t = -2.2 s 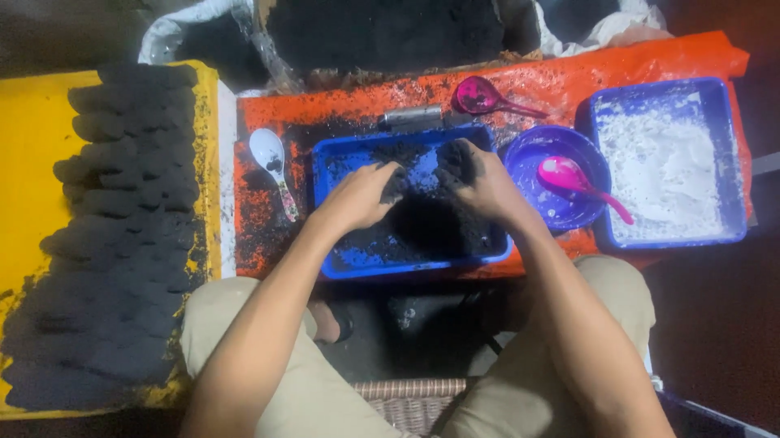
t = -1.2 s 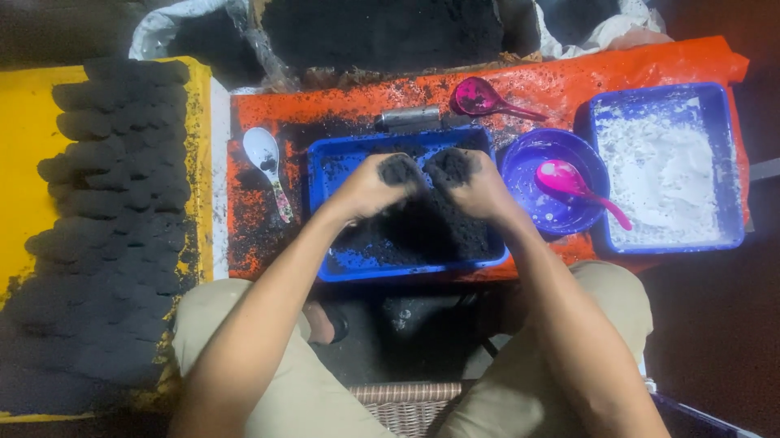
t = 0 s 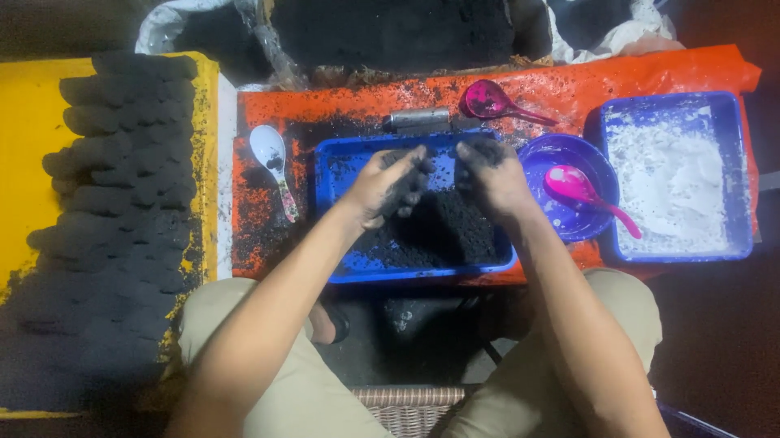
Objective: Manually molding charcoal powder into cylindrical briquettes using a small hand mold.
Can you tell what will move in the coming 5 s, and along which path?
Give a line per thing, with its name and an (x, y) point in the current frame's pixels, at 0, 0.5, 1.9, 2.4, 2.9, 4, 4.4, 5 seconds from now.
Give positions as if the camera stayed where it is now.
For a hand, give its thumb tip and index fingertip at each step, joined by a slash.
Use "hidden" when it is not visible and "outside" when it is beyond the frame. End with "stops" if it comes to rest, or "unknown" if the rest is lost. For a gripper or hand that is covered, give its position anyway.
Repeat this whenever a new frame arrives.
left hand: (421, 148)/(429, 166) (393, 128)/(405, 139) (398, 126)/(416, 137) (394, 130)/(384, 158) (424, 182)/(411, 131) (438, 197)/(431, 169) (421, 194)/(420, 186) (407, 192)/(410, 175)
right hand: (455, 150)/(455, 154) (466, 142)/(455, 133) (489, 132)/(485, 125) (462, 126)/(467, 129) (501, 113)/(480, 128) (434, 178)/(449, 148) (453, 194)/(453, 180) (459, 195)/(456, 170)

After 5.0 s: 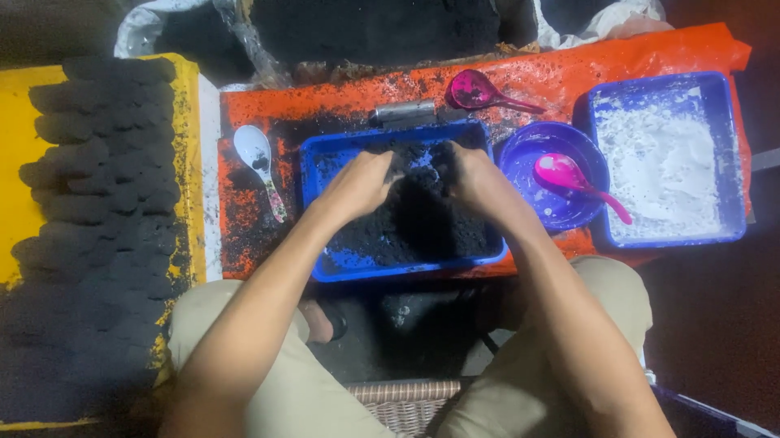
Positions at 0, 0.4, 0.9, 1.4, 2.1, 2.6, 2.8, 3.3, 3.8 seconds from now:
black charcoal powder mixture: (416, 212) (412, 214) (409, 212) (409, 211) (400, 206) (413, 214) (406, 215) (404, 210) (401, 208)
left hand: (388, 188)/(391, 171) (395, 175)/(382, 182) (377, 183)/(371, 183) (366, 185)/(381, 167) (376, 226)/(372, 176) (412, 265)/(399, 188) (397, 250)/(410, 203) (388, 220)/(390, 203) (368, 205)/(368, 175)
right hand: (441, 189)/(437, 164) (435, 174)/(440, 177) (439, 187)/(440, 178) (446, 188)/(447, 153) (402, 210)/(397, 188) (426, 262)/(427, 180) (419, 250)/(410, 193) (428, 230)/(420, 195) (438, 217)/(433, 162)

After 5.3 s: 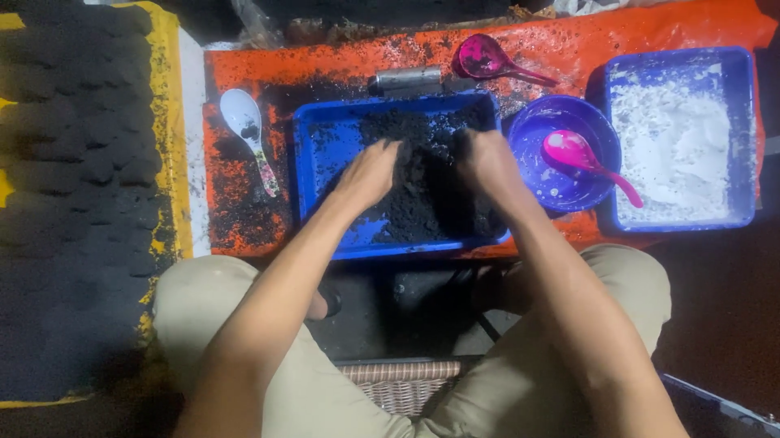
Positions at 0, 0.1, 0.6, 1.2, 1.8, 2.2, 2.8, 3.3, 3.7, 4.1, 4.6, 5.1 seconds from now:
black charcoal powder mixture: (419, 185) (416, 184) (409, 183) (403, 180) (411, 172) (418, 187) (409, 193) (407, 191) (407, 181) (411, 168) (419, 155) (421, 139)
left hand: (391, 165)/(399, 149) (381, 164)/(388, 150) (396, 208)/(406, 168) (401, 212)/(371, 152) (397, 154)/(383, 120) (406, 167)/(386, 139) (401, 241)/(387, 193) (410, 242)/(402, 163) (391, 195)/(402, 158) (399, 181)/(391, 153) (382, 155)/(386, 154) (397, 137)/(405, 127)
right hand: (463, 165)/(459, 153) (475, 159)/(467, 150) (430, 225)/(424, 173) (421, 229)/(452, 165) (402, 140)/(433, 102) (444, 177)/(464, 143) (402, 252)/(450, 189) (412, 245)/(416, 153) (414, 201)/(405, 162) (425, 188)/(423, 156) (435, 158)/(437, 141) (428, 136)/(427, 127)

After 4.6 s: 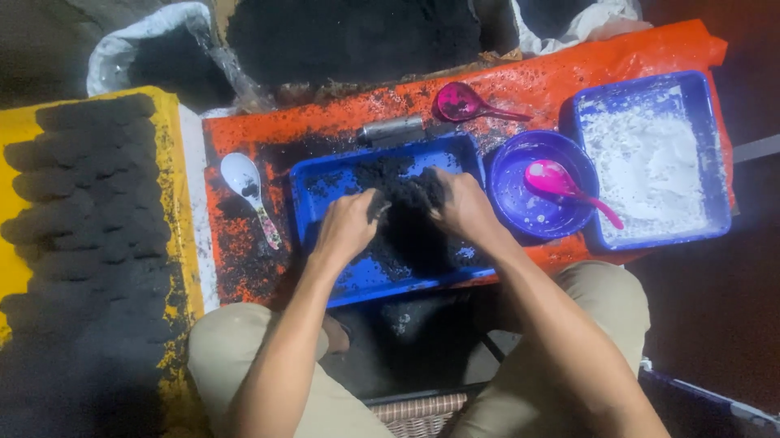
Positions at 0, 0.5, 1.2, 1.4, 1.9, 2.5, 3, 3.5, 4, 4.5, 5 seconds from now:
black charcoal powder mixture: (408, 207) (408, 199) (404, 198) (404, 198) (405, 201) (400, 203) (396, 208) (395, 209) (393, 210) (420, 217) (425, 217)
left hand: (374, 210)/(378, 208) (386, 199)/(392, 188) (376, 195)/(385, 186) (375, 195)/(380, 198) (383, 204)/(390, 175) (366, 195)/(375, 175) (366, 186)/(370, 201) (364, 190)/(370, 182) (367, 194)/(365, 186) (413, 254)/(407, 203) (408, 224)/(397, 213)
right hand: (422, 209)/(423, 193) (413, 197)/(412, 187) (416, 186)/(417, 185) (424, 187)/(426, 192) (408, 189)/(413, 178) (409, 196)/(408, 177) (414, 189)/(413, 180) (421, 206)/(425, 205) (397, 235)/(387, 206) (438, 197)/(450, 163) (442, 197)/(451, 187)

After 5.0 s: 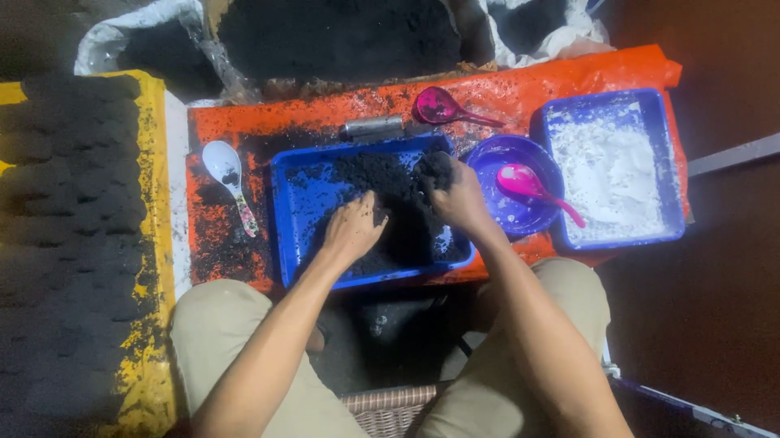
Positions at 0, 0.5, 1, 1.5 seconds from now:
black charcoal powder mixture: (399, 204) (383, 209) (367, 208) (359, 210)
left hand: (383, 212)/(373, 202) (348, 200)/(349, 181) (340, 192)/(344, 181) (337, 179)/(332, 158)
right hand: (413, 182)/(423, 174) (406, 183)/(410, 178) (398, 192)/(389, 159) (367, 231)/(366, 192)

